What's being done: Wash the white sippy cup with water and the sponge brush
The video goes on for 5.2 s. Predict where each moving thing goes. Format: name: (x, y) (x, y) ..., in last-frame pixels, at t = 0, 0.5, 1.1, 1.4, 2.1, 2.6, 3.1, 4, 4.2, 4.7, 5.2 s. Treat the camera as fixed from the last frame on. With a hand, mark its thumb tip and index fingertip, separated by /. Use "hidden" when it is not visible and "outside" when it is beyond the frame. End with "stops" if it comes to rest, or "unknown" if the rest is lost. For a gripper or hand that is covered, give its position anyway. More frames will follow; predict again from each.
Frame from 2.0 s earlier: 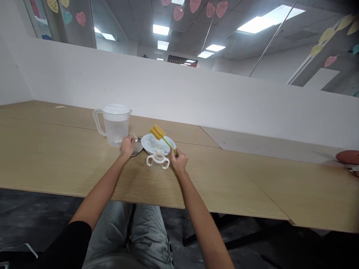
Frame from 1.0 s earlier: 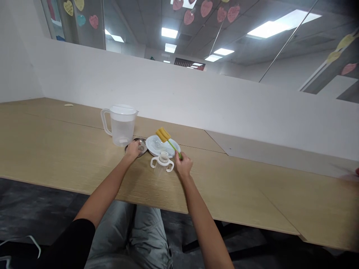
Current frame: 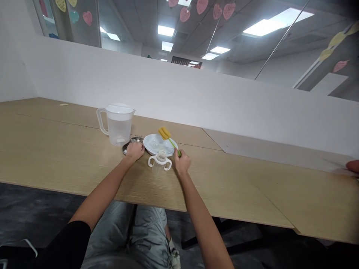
yellow sponge brush with green handle: (169, 139) (169, 139) (169, 139) (169, 139) (167, 139) (166, 140) (164, 145) (165, 146) (164, 144) (161, 146) (160, 146)
clear plastic cup cap: (154, 143) (154, 143) (154, 143) (154, 143) (151, 142) (146, 137) (151, 139) (154, 140) (154, 139) (150, 141) (149, 143)
left hand: (143, 147)/(141, 148) (141, 145)/(140, 138) (147, 141)/(147, 138) (153, 144)/(153, 145) (153, 144)/(153, 141) (149, 140)/(144, 130) (150, 142)/(152, 133) (151, 144)/(156, 136) (152, 144)/(154, 134) (148, 140)/(149, 136) (144, 139)/(147, 138)

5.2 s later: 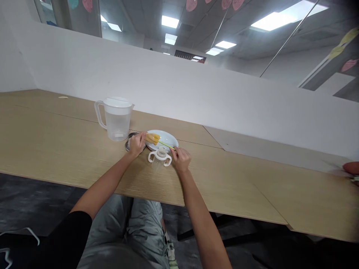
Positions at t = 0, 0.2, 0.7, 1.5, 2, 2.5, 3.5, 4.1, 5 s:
yellow sponge brush with green handle: (160, 142) (162, 141) (168, 135) (172, 134) (172, 134) (171, 134) (168, 136) (164, 137) (170, 135)
clear plastic cup cap: (150, 138) (151, 135) (148, 128) (138, 135) (138, 137) stops
left hand: (145, 134)/(148, 134) (149, 136)/(151, 130) (149, 134)/(149, 128) (137, 135)/(138, 130) (138, 137)/(139, 134) (137, 140)/(140, 134) (158, 146)/(157, 149) (158, 148)/(159, 152) (157, 149)/(160, 151)
right hand: (171, 149)/(172, 149) (173, 148)/(174, 149) (176, 146)/(176, 149) (179, 146)/(178, 150) (179, 145)/(178, 149) (178, 146)/(177, 150) (176, 146)/(175, 149) (171, 146)/(171, 150) (177, 147)/(176, 149)

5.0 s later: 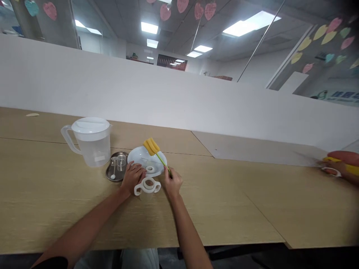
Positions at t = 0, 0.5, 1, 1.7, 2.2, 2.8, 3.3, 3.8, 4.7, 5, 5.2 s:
yellow sponge brush with green handle: (157, 155) (161, 153) (160, 152) (155, 156) (152, 162) (157, 159) (161, 155) (159, 155) (156, 155) stops
clear silicone spout: hidden hidden (149, 156) (131, 156) (132, 159) (133, 163) (122, 163) (125, 165) hidden hidden hidden
left hand: (144, 172)/(148, 173) (145, 158)/(147, 157) (146, 157)/(150, 158) (129, 157)/(128, 155) (130, 163)/(133, 159) (133, 164)/(135, 163) (123, 161)/(125, 159) (125, 167)/(127, 160) (150, 170)/(150, 170) (151, 170)/(151, 168) (152, 172)/(152, 166)
right hand: (166, 168)/(165, 170) (168, 168)/(166, 170) (167, 166)/(166, 168) (165, 168)/(166, 174) (164, 171)/(168, 178) (167, 170)/(170, 178) (170, 167)/(172, 176) (168, 167)/(170, 175) (165, 166)/(166, 171) stops

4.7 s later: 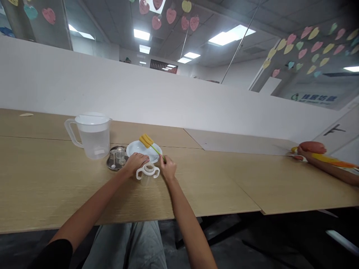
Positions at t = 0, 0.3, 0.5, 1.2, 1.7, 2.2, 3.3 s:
yellow sponge brush with green handle: (152, 146) (151, 147) (152, 146) (149, 150) (151, 155) (163, 144) (159, 146)
white screw collar ring: (147, 159) (147, 159) (147, 158) (134, 146) (140, 149) (125, 147) (124, 160)
left hand: (148, 160)/(147, 161) (148, 160)/(148, 159) (149, 161)/(149, 157) (134, 148)/(134, 143) (140, 150)/(137, 142) (129, 149)/(124, 141) (125, 163)/(125, 148)
right hand: (160, 155)/(161, 161) (160, 156)/(161, 161) (160, 156)/(161, 161) (160, 158)/(162, 165) (161, 160)/(165, 168) (170, 154)/(171, 162) (167, 155)/(168, 162)

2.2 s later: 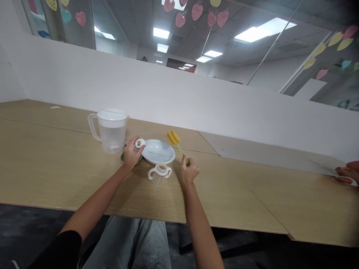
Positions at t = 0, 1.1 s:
white screw collar ring: (140, 143) (137, 156)
left hand: (143, 146)/(139, 138) (137, 159)/(139, 145)

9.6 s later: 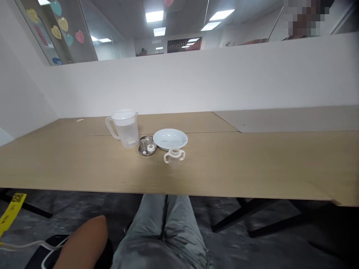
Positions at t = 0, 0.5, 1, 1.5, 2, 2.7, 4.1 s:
yellow sponge brush with green handle: hidden hidden hidden (232, 183) (207, 157) (184, 134) (178, 132)
sippy cup with white handles: (174, 157) (174, 157) (174, 157) (177, 155) (165, 137) (165, 130) (168, 131)

